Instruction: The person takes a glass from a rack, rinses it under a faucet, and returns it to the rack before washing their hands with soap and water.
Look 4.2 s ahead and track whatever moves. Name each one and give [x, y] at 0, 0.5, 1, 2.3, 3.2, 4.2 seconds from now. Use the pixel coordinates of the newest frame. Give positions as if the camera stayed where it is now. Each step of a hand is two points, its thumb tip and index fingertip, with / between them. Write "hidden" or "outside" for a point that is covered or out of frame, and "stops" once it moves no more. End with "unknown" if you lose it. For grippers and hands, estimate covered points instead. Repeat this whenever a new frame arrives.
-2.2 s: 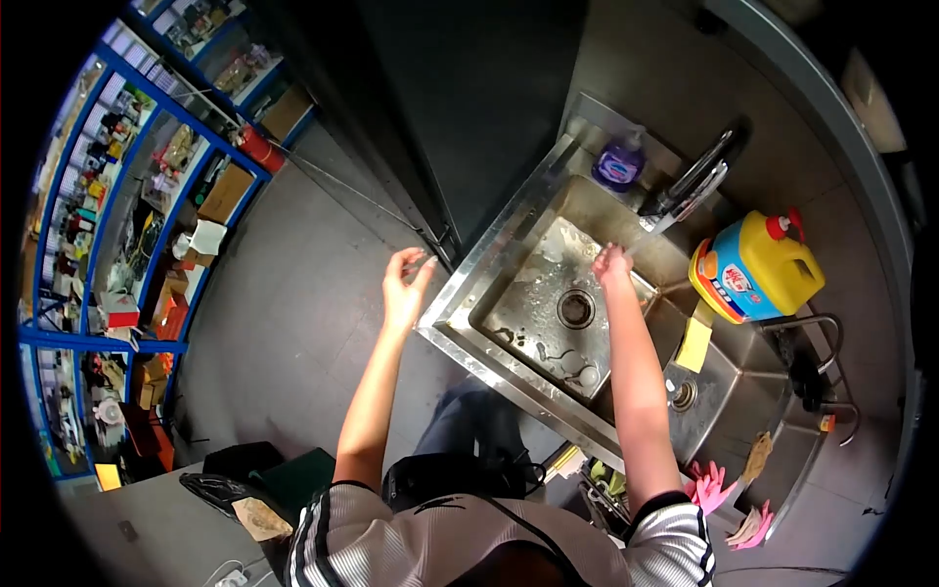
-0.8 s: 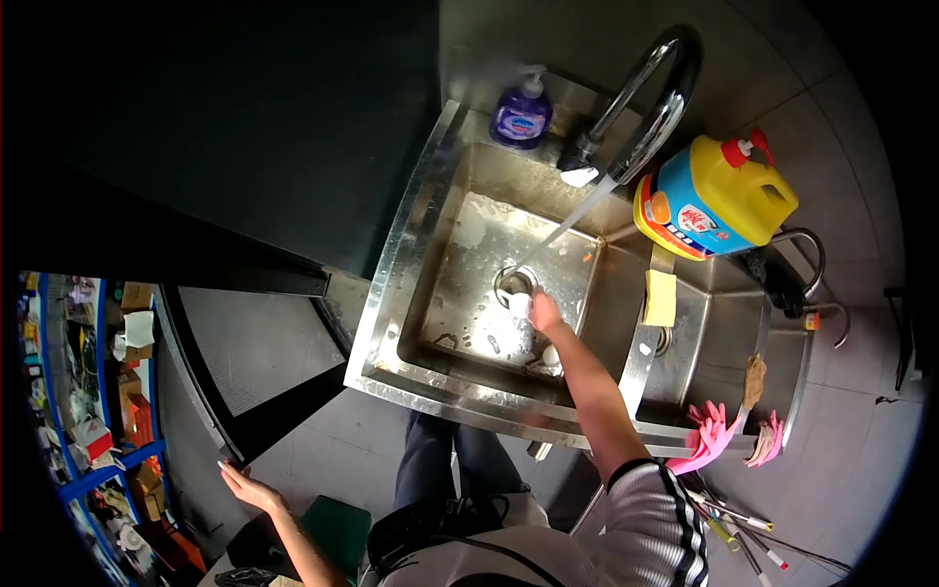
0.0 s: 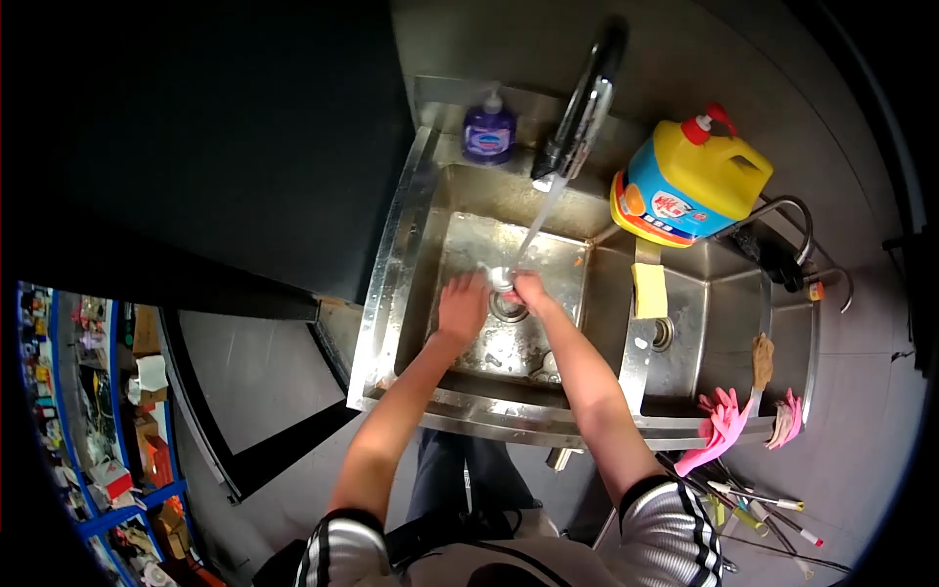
small white cup: [500, 279] [529, 279] [521, 270] [490, 274] [493, 279] [558, 324]
small white cup: [550, 365] [550, 365] [553, 361] [493, 280] [496, 283] [558, 327]
small white cup: [445, 355] [445, 355] [445, 355] [447, 299] [471, 293] [508, 293]
left hand: [485, 290]/[482, 277] [531, 258]/[533, 274] [513, 249]/[520, 257] [455, 291]/[437, 289] [472, 276]/[475, 278] [504, 274]/[517, 280]
right hand: [509, 273]/[503, 276] [547, 277]/[541, 287] [544, 369]/[551, 358] [502, 265]/[491, 263] [498, 259]/[492, 262] [559, 307]/[552, 311]

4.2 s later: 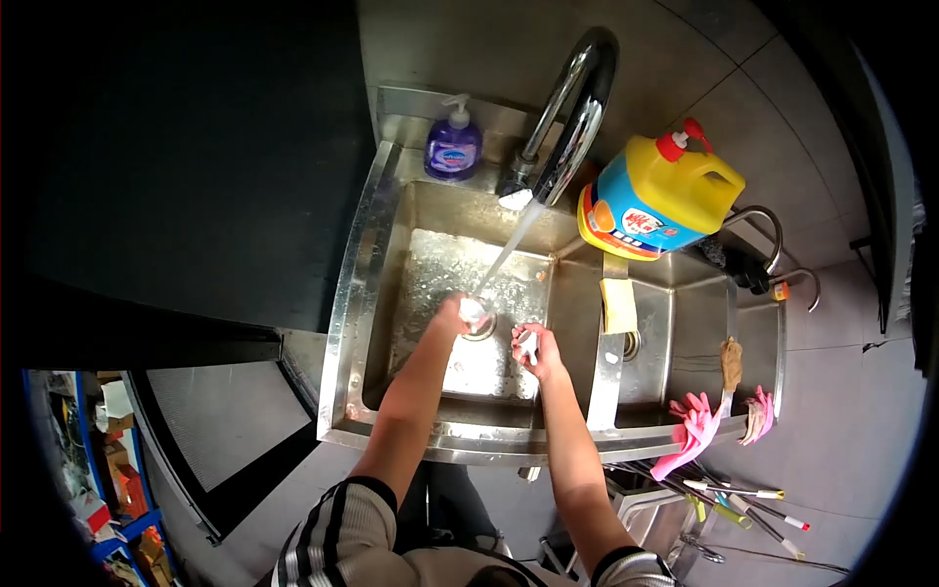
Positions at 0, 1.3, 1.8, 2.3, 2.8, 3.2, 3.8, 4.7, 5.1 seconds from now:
small white cup: [528, 345] [464, 267] [467, 285] [499, 277] [510, 337] [530, 333] [511, 350] [268, 419] [230, 375]
small white cup: [528, 348] [462, 270] [467, 288] [499, 280] [510, 340] [531, 338] [516, 360] [223, 468] [196, 407]
small white cup: [472, 311] [433, 307] [429, 301] [468, 286] [484, 305] [486, 268] [451, 326] [275, 411] [234, 373]
left hand: [469, 293]/[482, 299] [419, 289]/[438, 296] [415, 284]/[436, 286] [462, 270]/[477, 277] [492, 299]/[483, 293] [496, 270]/[497, 268] [468, 327]/[453, 314] [266, 418]/[269, 404] [228, 383]/[221, 381]
right hand: [528, 326]/[521, 330] [456, 267]/[463, 259] [472, 267]/[462, 268] [485, 272]/[485, 272] [506, 318]/[498, 330] [530, 317]/[518, 322] [497, 349]/[501, 344] [281, 429]/[270, 400] [245, 376]/[248, 375]

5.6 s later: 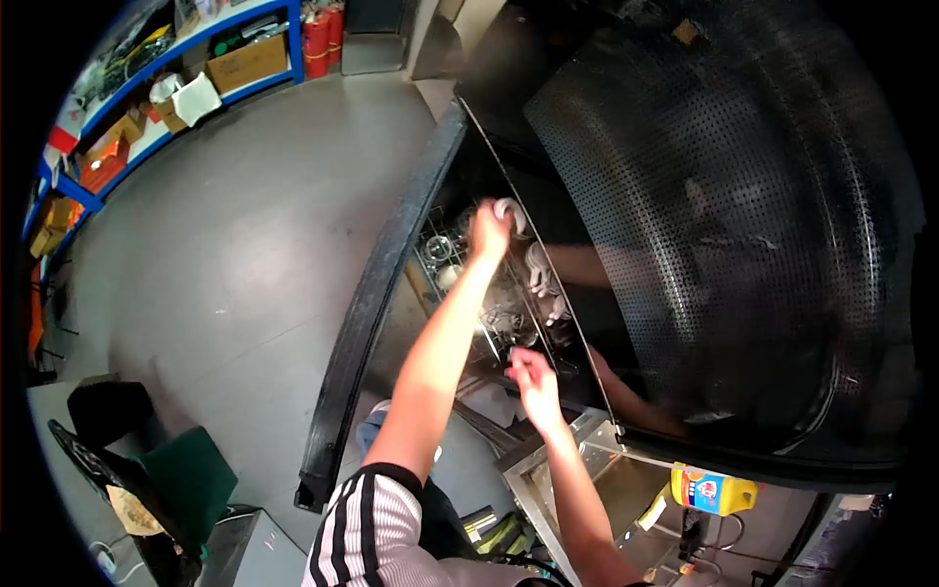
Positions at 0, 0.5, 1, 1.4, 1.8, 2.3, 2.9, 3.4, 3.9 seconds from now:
black cabinet door: [374, 301] [374, 301] [374, 301] [374, 301] [393, 320] [580, 453] [749, 483] stops
yellow and green sponge: [651, 512] [651, 512] [651, 512] [651, 512] [651, 512] [651, 512] [656, 507] [651, 498] [636, 446]
left hand: [508, 212]/[497, 206] [508, 187]/[498, 190] [520, 202]/[508, 186] [504, 337]/[498, 315] [337, 405]/[302, 380] [508, 431]/[496, 418] [569, 384]/[566, 385] [673, 469]/[670, 468] [645, 440]/[644, 437]
right hand: [517, 365]/[516, 355] [551, 440]/[546, 431] [549, 456]/[545, 446] [577, 477]/[571, 467] [645, 517]/[641, 509] [648, 548]/[647, 543] [660, 517]/[673, 515] [655, 509]/[674, 507] [649, 463]/[654, 453]

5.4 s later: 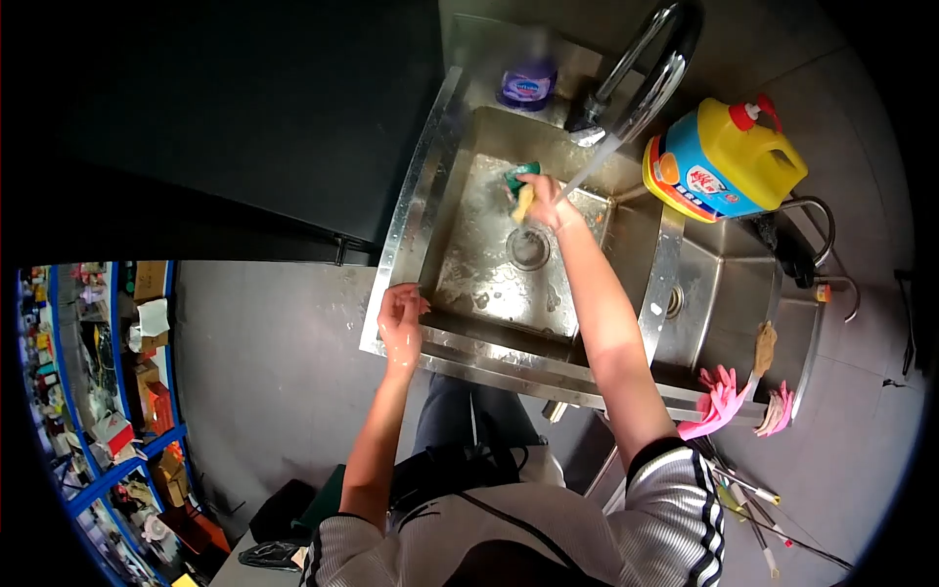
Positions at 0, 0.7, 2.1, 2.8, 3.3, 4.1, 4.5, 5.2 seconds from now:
yellow and green sponge: [522, 191] [576, 302] [499, 273] [499, 292] [480, 282] [603, 211] [545, 224] [506, 220]
left hand: [413, 291]/[417, 287] [389, 321]/[377, 307] [389, 324]/[377, 311] [393, 322]/[384, 311] stops
right hand: [522, 173]/[515, 175] [567, 285]/[569, 288] [500, 281]/[491, 273] [507, 301]/[498, 298] [484, 289]/[468, 280] [598, 214]/[603, 205] [547, 233]/[547, 227] [511, 227]/[514, 222]

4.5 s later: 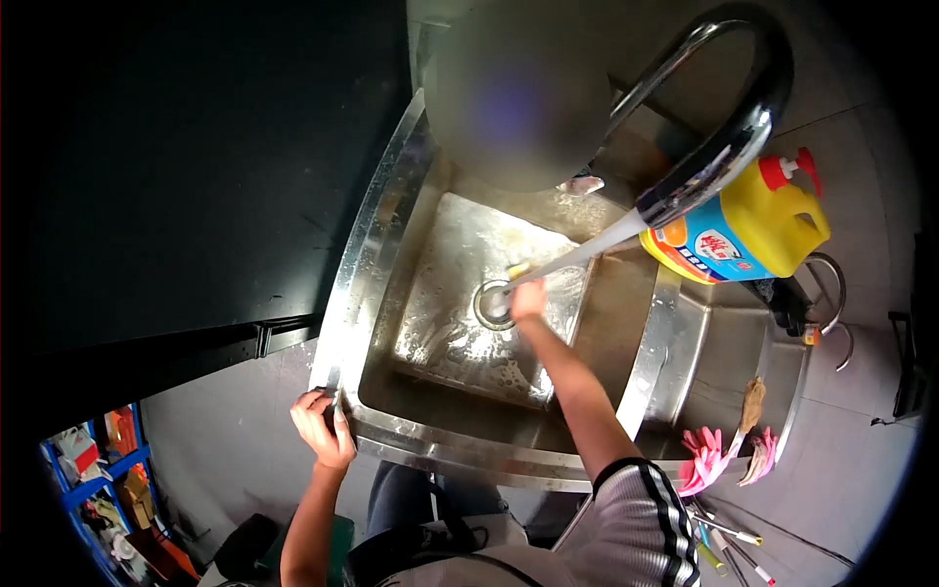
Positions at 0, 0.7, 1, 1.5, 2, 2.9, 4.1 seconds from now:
yellow and green sponge: [519, 274] [474, 276] [507, 272] [507, 275] [531, 258] [539, 253] [521, 269]
left hand: [339, 412]/[330, 399] [339, 413]/[328, 404] [336, 416]/[326, 407] [336, 417]/[328, 407] [345, 442]/[340, 436] [367, 422]/[364, 417] [373, 419]/[372, 411]
right hand: [521, 287]/[521, 280] [479, 286]/[484, 280] [520, 259]/[501, 254] [532, 266]/[505, 249] [556, 255]/[539, 228] [563, 257]/[553, 233] [508, 291]/[556, 245]

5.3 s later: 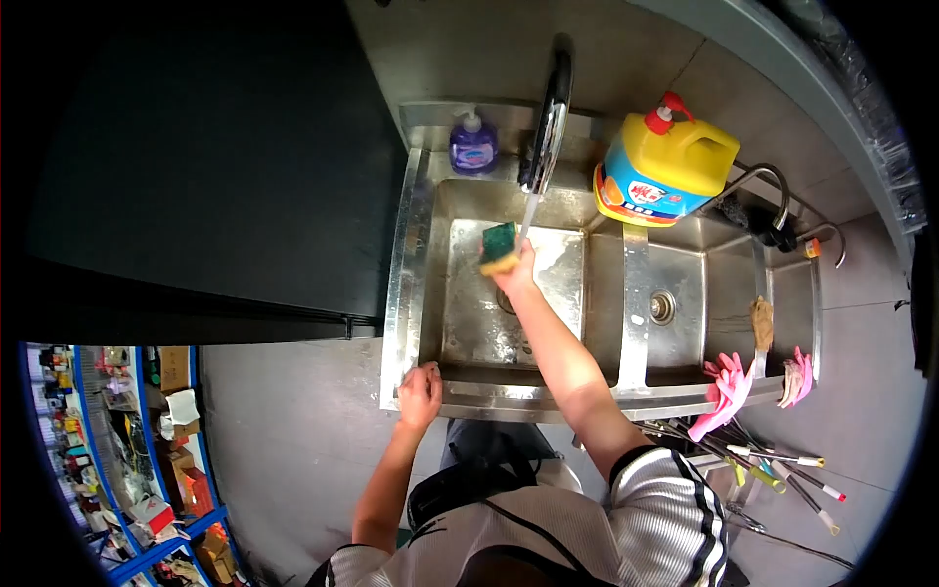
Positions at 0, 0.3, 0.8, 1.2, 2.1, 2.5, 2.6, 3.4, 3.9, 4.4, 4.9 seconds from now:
yellow and green sponge: [499, 248] [500, 254] [505, 245] [503, 272] [517, 268] [552, 274] [542, 273] [495, 249] [500, 247] [490, 259] [511, 269]
left hand: [435, 374]/[433, 367] [430, 376]/[428, 369] [434, 378]/[432, 372] [428, 377]/[426, 372] [472, 339]/[471, 330] [532, 203]/[535, 217] [521, 210]/[525, 221] [429, 311]/[433, 312] [428, 319]/[433, 321] unknown
right hand: [520, 230]/[498, 227] [525, 239]/[498, 238] [529, 242]/[510, 229] [523, 243]/[498, 252] [519, 233]/[508, 244] [574, 255]/[545, 255] [560, 253]/[537, 253] [489, 248]/[497, 250] [509, 239]/[493, 240] [490, 234]/[484, 246] [506, 276]/[510, 253]

